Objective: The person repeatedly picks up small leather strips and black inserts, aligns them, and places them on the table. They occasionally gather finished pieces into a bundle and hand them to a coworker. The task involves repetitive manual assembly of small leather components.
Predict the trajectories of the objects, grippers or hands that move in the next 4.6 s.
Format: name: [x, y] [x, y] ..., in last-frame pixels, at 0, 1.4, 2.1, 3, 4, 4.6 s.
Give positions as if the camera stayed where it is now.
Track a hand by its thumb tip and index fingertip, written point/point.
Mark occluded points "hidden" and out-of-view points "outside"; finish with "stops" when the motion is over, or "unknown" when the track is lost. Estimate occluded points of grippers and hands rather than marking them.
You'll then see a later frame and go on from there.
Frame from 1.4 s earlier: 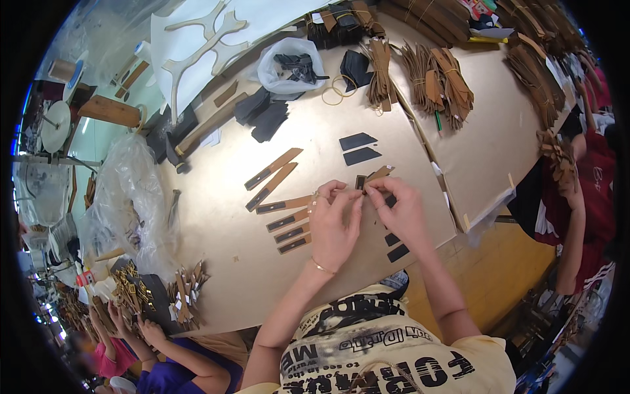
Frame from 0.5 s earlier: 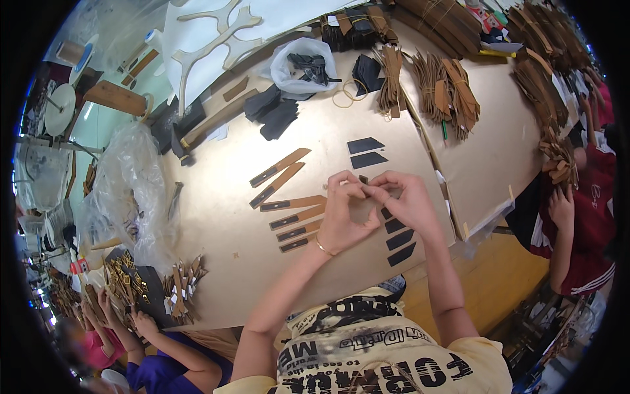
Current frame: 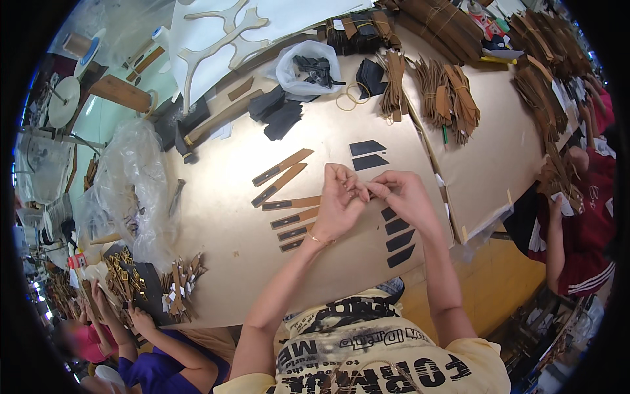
brown leather strip: [362, 187] [366, 188] [368, 188] [362, 189] [377, 183] [379, 182]
small white paper piece: hidden hidden hidden hidden [227, 159] [246, 150]
left hand: [365, 195]/[346, 182] [347, 202]/[341, 204] [348, 205]/[351, 192] [347, 209]/[351, 197] [236, 162]/[233, 151] [245, 162]/[247, 151]
right hand: [367, 185]/[369, 185] [367, 170]/[370, 177] [356, 188]/[362, 182] [352, 196]/[356, 188] [371, 189]/[375, 188] [372, 187]/[375, 182]

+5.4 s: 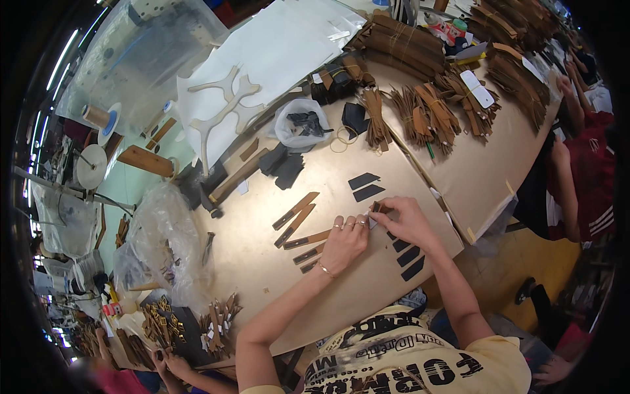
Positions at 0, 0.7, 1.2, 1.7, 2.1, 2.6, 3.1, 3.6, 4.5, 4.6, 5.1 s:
brown leather strip: [378, 208] [369, 219] [367, 222] [379, 233] [224, 316] hidden hidden hidden hidden hidden hidden
brown leather strip: [313, 265] [313, 265] [313, 265] [313, 265] [313, 265] [313, 265] [313, 265] [313, 265] [313, 265] [313, 265] [335, 262]
small white paper piece: [371, 222] [364, 215] [367, 215] [372, 236] [220, 319] hidden hidden hidden hidden hidden hidden
left hand: [358, 232]/[362, 218] [344, 238]/[353, 223] [341, 237]/[342, 221] [376, 243]/[367, 222] [225, 323]/[218, 323] [252, 287]/[243, 282] [303, 266]/[293, 255] [297, 262]/[292, 256] [298, 266]/[293, 260] [307, 271]/[301, 266] [330, 269]/[330, 266]
right hand: [374, 215]/[376, 208] [364, 239]/[368, 222] [382, 215]/[385, 198] [397, 235]/[401, 222] [365, 225]/[366, 212] [329, 216]/[329, 205] [351, 235]/[354, 231] [345, 263]/[347, 256] [372, 258]/[375, 254] [386, 251]/[388, 247] [365, 288]/[370, 281]

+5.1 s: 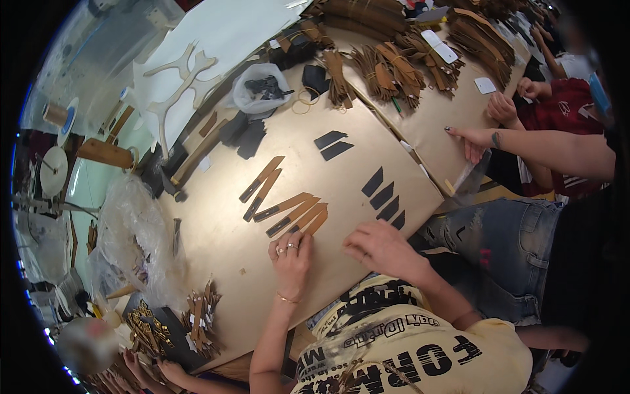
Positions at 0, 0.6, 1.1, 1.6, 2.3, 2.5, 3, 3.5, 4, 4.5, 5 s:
brown leather strip: [311, 229] [339, 240] [308, 200] [331, 208] [343, 193] [341, 181] [339, 178] [340, 177] stops
black angled insert: [337, 151] [337, 151] [336, 157] [336, 154] [346, 174] stops
left hand: [306, 240]/[306, 235] [332, 236]/[334, 236] [297, 211]/[301, 209] [317, 214]/[321, 211] [334, 195]/[334, 192] [330, 186]/[327, 180] [329, 181]/[323, 179] [330, 182]/[326, 180] [331, 191]/[337, 179] stops
right hand: [348, 253]/[351, 245] [357, 252]/[342, 205] [340, 183]/[342, 160] [335, 163]/[337, 148] [354, 182]/[349, 172] [355, 174]/[354, 167] [358, 170]/[358, 166] [358, 169]/[358, 165] [357, 169]/[357, 165] [364, 163]/[364, 152] [363, 176]/[357, 168]

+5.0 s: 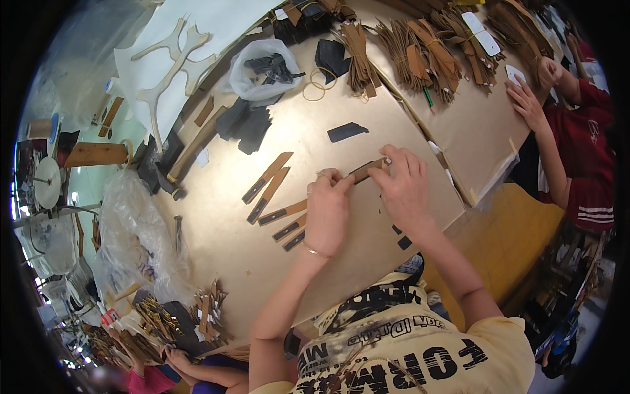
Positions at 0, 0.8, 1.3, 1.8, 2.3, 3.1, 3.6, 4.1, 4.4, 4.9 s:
brown leather strip: [360, 174] [361, 170] [372, 163] [368, 162] [366, 163] [366, 166] [371, 173] [203, 307] hidden hidden
brown leather strip: [287, 211] [287, 211] [287, 211] [287, 211] [287, 211] [287, 211] [287, 211] [287, 211] [290, 210] [327, 218]
small white paper piece: hidden hidden [206, 153] [344, 195] [356, 183] [363, 179] hidden hidden hidden hidden
left hand: [343, 189]/[349, 175] [354, 182]/[351, 178] [209, 160]/[204, 159] [326, 209]/[334, 198] [330, 191]/[344, 181] [353, 178]/[354, 167] [360, 188]/[355, 180] [208, 312]/[195, 308] [241, 269]/[227, 259] [325, 226]/[324, 207]
right hand: [382, 176]/[376, 167] [367, 171]/[368, 166] [372, 170]/[372, 162] [368, 170]/[369, 164] [366, 170]/[365, 161] [373, 177]/[369, 159] [378, 177]/[373, 152] [335, 195]/[333, 183] [303, 209]/[302, 200] [351, 210]/[348, 208]

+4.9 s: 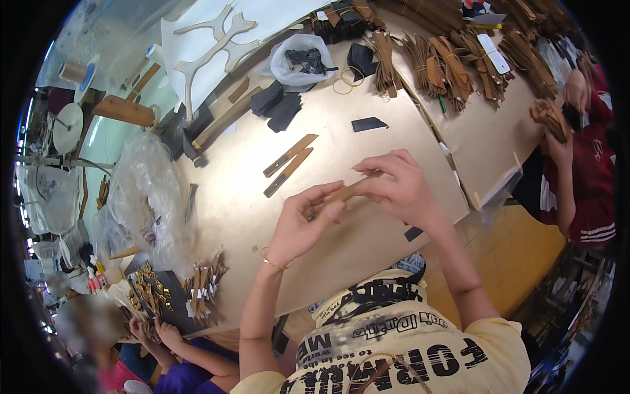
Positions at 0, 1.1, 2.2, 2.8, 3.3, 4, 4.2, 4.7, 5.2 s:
brown leather strip: [345, 193] [403, 187] [401, 185] [402, 184] [402, 183] [397, 181] [400, 179] [399, 181] [405, 178]
left hand: [340, 204]/[341, 188] [382, 207]/[380, 201] [381, 210]/[388, 193] [380, 218]/[384, 190] [380, 218]/[385, 189] [382, 196]/[378, 180] [389, 195]/[386, 184] [388, 190]/[385, 187] [234, 132]/[231, 132]
right hand: [366, 193]/[364, 189] [412, 181]/[416, 147] [411, 181]/[414, 150] [414, 178]/[419, 151] [415, 174]/[423, 152] [392, 202]/[392, 182] [397, 190]/[400, 182] [406, 181]/[407, 184] [408, 179]/[410, 182]

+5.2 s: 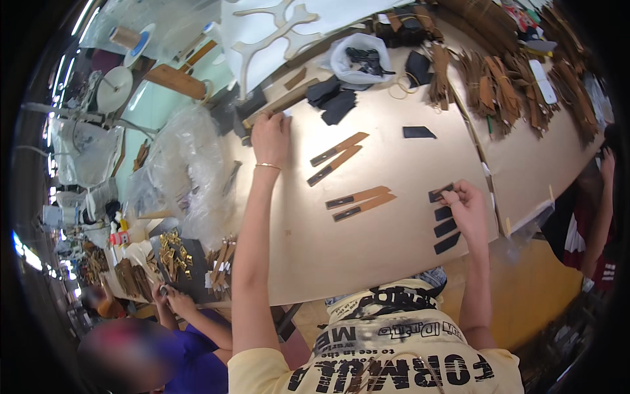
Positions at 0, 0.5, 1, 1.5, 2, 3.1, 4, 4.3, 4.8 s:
brown leather strip: [444, 191] [440, 192] [441, 191] [425, 197] [446, 192] hidden hidden hidden hidden
brown leather strip: [364, 207] [364, 207] [364, 207] [364, 207] [364, 207] [364, 207] [400, 197] [413, 169] [431, 186]
small white paper piece: [286, 116] [414, 185] [424, 195] [428, 191] hidden hidden hidden hidden hidden
left hand: [285, 118]/[282, 117] [400, 201]/[408, 192] [416, 211]/[421, 202] [415, 213]/[420, 208] [434, 195]/[430, 187] [338, 231]/[337, 216] [376, 206]/[378, 203] [389, 176]/[390, 174] [415, 194]/[417, 185]
right hand: [447, 193]/[448, 196] [442, 192]/[444, 196] [443, 190]/[443, 195] [432, 219]/[428, 206] [450, 192]/[454, 185] [473, 217]/[475, 211] [423, 204]/[408, 179] [421, 171]/[422, 154] [445, 185]/[446, 168]

